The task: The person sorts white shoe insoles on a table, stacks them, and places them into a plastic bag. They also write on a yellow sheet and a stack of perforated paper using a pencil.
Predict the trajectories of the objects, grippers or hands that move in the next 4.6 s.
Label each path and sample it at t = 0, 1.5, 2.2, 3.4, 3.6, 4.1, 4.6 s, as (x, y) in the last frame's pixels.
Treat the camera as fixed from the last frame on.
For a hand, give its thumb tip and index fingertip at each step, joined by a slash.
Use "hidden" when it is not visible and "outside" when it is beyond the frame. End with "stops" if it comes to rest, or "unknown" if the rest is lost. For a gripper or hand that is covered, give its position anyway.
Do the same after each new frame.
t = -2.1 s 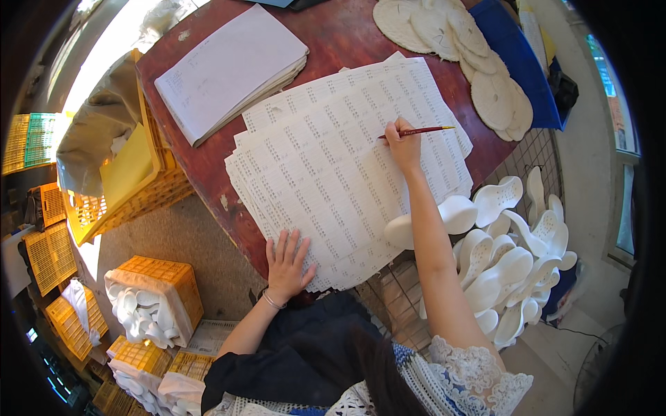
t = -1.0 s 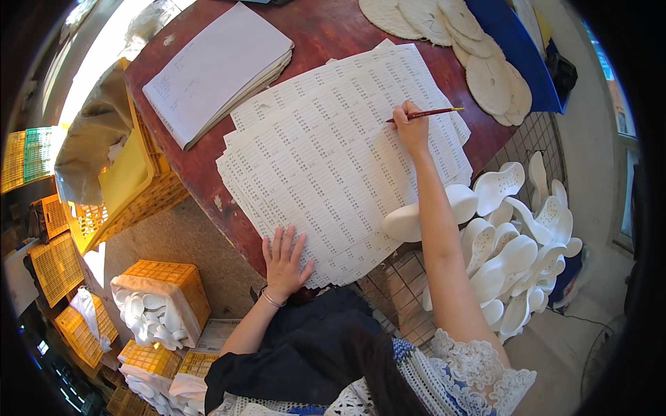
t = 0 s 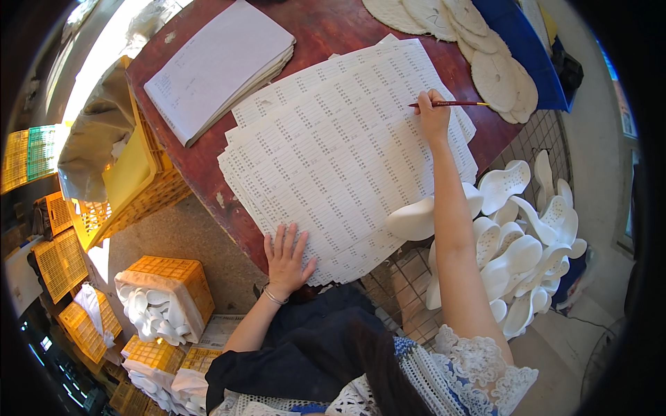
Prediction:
red pencil with yellow end: (448, 103) (461, 103) (460, 102) (468, 99) (469, 100) (470, 100) (484, 105)
right hand: (415, 95)/(416, 108) (436, 91)/(435, 103) (435, 90)/(434, 103) (447, 84)/(444, 96) stops

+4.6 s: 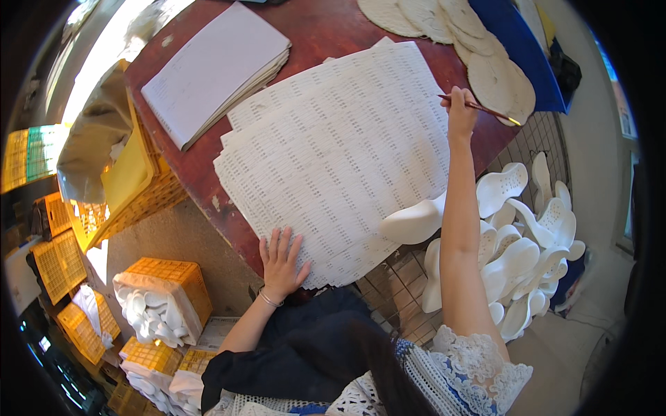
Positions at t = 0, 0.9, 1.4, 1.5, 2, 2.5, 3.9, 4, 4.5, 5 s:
red pencil with yellow end: (480, 107) (335, 216) (338, 214) (336, 212) (356, 198) (357, 197) (377, 180) (376, 181) (390, 166) (391, 164)
right hand: (443, 89)/(442, 103) (303, 202)/(311, 210) (306, 200)/(312, 210) (308, 198)/(314, 209) (323, 187)/(332, 200) (325, 185)/(333, 197) (343, 170)/(352, 184) (343, 171)/(351, 185) (358, 159)/(366, 173) (359, 159)/(367, 173)

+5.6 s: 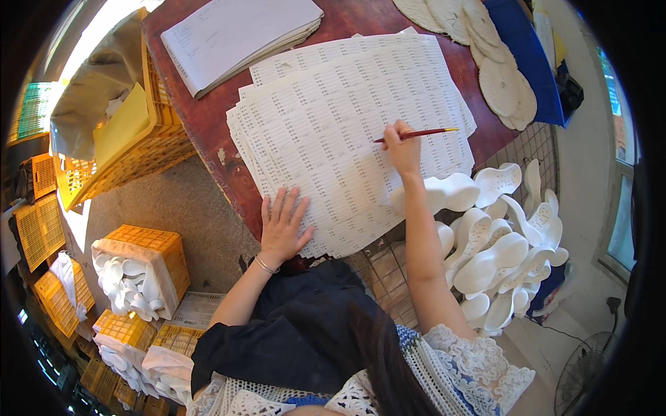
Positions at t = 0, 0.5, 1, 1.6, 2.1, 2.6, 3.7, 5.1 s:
red pencil with yellow end: (416, 133) (415, 128) (417, 129) (439, 123) (433, 123) (435, 123) (450, 123) (462, 122)
right hand: (385, 127)/(388, 141) (386, 125)/(393, 138) (389, 123)/(394, 136) (405, 117)/(409, 131) (407, 117)/(412, 131) (409, 116)/(412, 130) (425, 113)/(426, 126) (441, 111)/(440, 122)

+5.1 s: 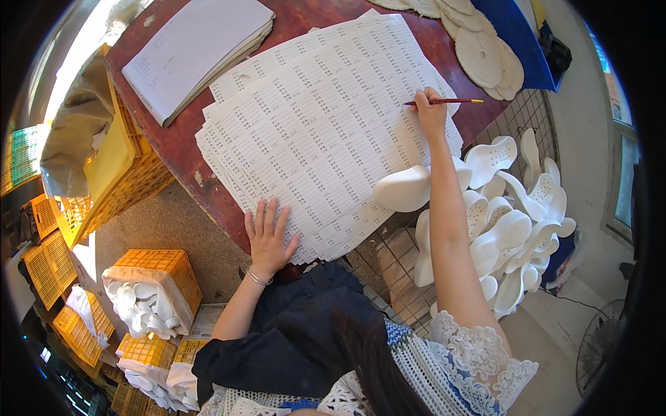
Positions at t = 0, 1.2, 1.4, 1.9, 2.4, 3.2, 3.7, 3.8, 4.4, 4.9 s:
red pencil with yellow end: (443, 101) (458, 99) (457, 99) (461, 101) (468, 97) (467, 99) (479, 100) (485, 106) (464, 124) (459, 125)
right hand: (419, 92)/(419, 105) (434, 89)/(433, 100) (434, 88)/(433, 99) (437, 88)/(434, 98) (447, 83)/(444, 94) (447, 85)/(444, 96) (460, 79)/(454, 93) (466, 78)/(457, 90) (449, 99)/(446, 103) (447, 100)/(437, 109)

